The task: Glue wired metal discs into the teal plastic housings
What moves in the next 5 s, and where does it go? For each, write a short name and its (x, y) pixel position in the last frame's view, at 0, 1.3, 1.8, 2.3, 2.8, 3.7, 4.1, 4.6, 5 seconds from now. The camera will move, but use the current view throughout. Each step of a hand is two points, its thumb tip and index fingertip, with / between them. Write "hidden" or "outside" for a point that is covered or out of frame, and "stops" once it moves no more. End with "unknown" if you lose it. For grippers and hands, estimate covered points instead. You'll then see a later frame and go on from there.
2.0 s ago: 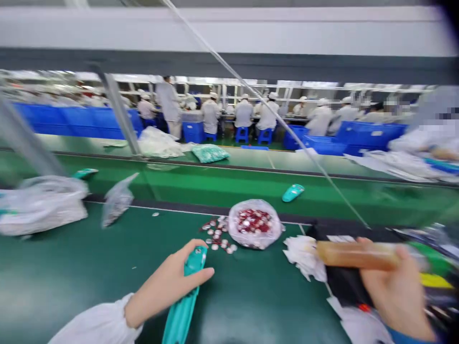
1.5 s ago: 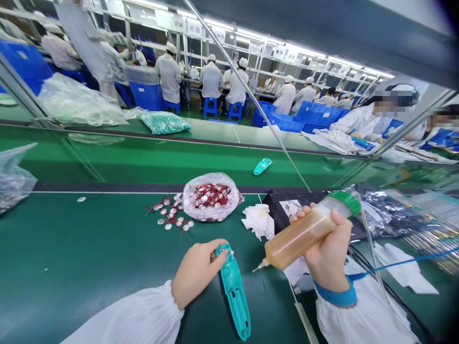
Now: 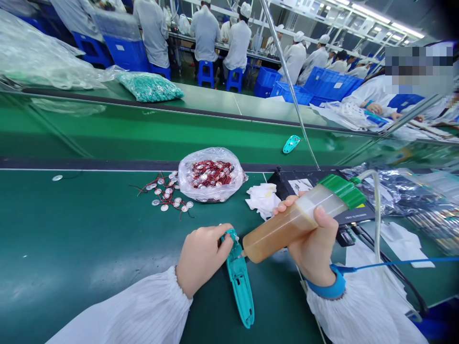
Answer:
glue syringe with green cap: (301, 221) (316, 241) (324, 245) (329, 253) (335, 259) (332, 260) (328, 253) (323, 243) (322, 235)
right hand: (320, 207)/(302, 196) (327, 253)/(315, 216) (329, 260)/(313, 219) (332, 272)/(323, 226) (334, 275)/(330, 231) (339, 280)/(329, 230) (336, 267)/(323, 223) (337, 250)/(320, 217) (331, 241)/(318, 212)

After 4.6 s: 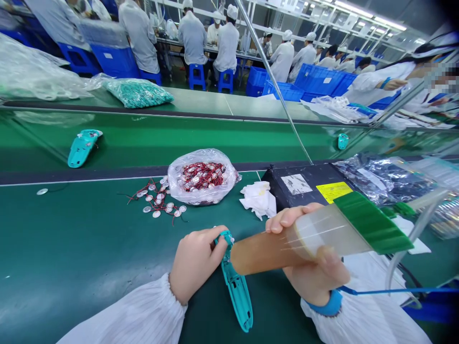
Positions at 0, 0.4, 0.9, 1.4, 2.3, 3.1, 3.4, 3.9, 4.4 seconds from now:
glue syringe with green cap: (312, 239) (311, 231) (315, 230) (311, 229) (305, 224) (305, 222) (305, 222) (296, 219) (306, 220)
right hand: (325, 245)/(309, 212) (320, 236)/(307, 207) (321, 241)/(305, 206) (318, 235)/(302, 205) (314, 225)/(301, 204) (313, 223)/(299, 204) (313, 221)/(300, 203) (310, 211)/(296, 199) (310, 219)/(304, 199)

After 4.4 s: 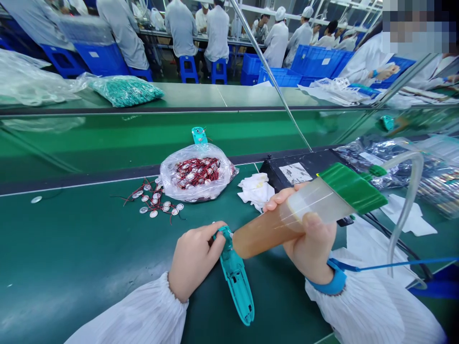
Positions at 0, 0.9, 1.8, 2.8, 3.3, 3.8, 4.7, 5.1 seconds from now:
teal plastic housing: (236, 275) (237, 276) (236, 277) (239, 255) (236, 266) (232, 271) (235, 274) (233, 269)
glue syringe with green cap: (303, 212) (304, 217) (307, 218) (348, 176) (314, 158) (303, 162) stops
left hand: (220, 232)/(230, 235) (220, 232)/(228, 237) (220, 232)/(229, 237) (222, 225)/(224, 225) (213, 232)/(218, 231) (205, 233)/(209, 238) (213, 234)/(216, 241) (214, 233)/(215, 237)
right hand: (306, 211)/(300, 189) (308, 217)/(300, 196) (314, 220)/(301, 196) (381, 163)/(359, 162) (323, 138)/(315, 153) (318, 142)/(315, 164) (300, 238)/(293, 233) (326, 236)/(321, 235)

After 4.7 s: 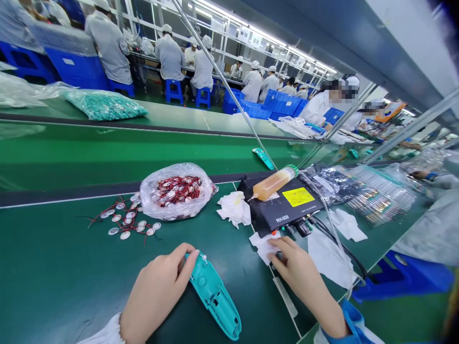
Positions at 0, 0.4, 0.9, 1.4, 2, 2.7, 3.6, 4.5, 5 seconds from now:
small white tissue: (265, 246) (268, 245) (233, 268) (270, 225) (285, 243) (283, 241) (283, 241) (283, 241) (259, 250)
large white tissue: (330, 258) (330, 258) (330, 258) (330, 258) (330, 258) (319, 244) (272, 262) (310, 264) (312, 267)
right hand: (274, 252)/(268, 248) (294, 248)/(291, 248) (243, 271)/(239, 280) (277, 234)/(275, 230) (297, 257)/(289, 252) (310, 252)/(311, 256) (269, 284)/(269, 290) (311, 267)/(310, 258) (270, 253)/(265, 258)

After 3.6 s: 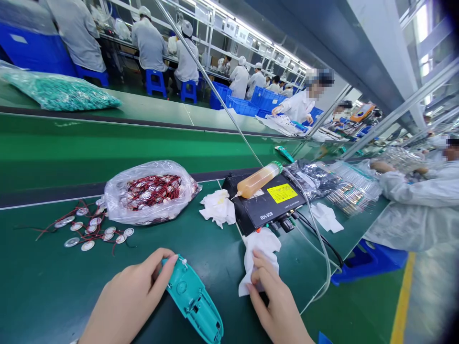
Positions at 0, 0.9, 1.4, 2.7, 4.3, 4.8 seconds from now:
teal plastic housing: (194, 299) (195, 299) (195, 301) (192, 310) (192, 310) (196, 307)
small white tissue: (267, 238) (267, 238) (241, 253) (257, 253) stops
large white tissue: (255, 263) (291, 260) (293, 264) stops
left hand: (172, 260)/(173, 267) (172, 260)/(173, 266) (172, 261)/(174, 266) (119, 241)/(119, 237) (182, 300)/(189, 304) (160, 274)/(169, 266)
right hand: (252, 285)/(252, 291) (293, 263)/(292, 254) (253, 253)/(249, 258) unknown

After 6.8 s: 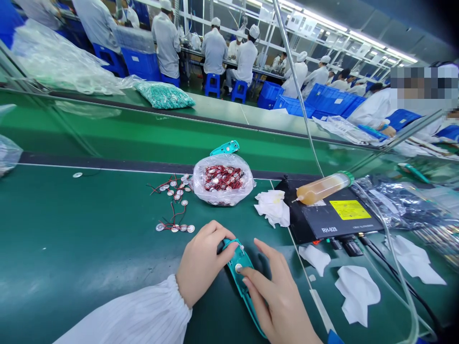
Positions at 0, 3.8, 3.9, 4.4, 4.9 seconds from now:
teal plastic housing: (242, 281) (212, 279) (220, 276) (229, 282) (225, 302)
glue syringe with green cap: (323, 188) (323, 188) (323, 188) (317, 186) (362, 197)
left hand: (232, 243)/(234, 245) (201, 300)/(211, 257) (213, 297)/(219, 249) (245, 243)/(237, 230) (232, 253)/(232, 259)

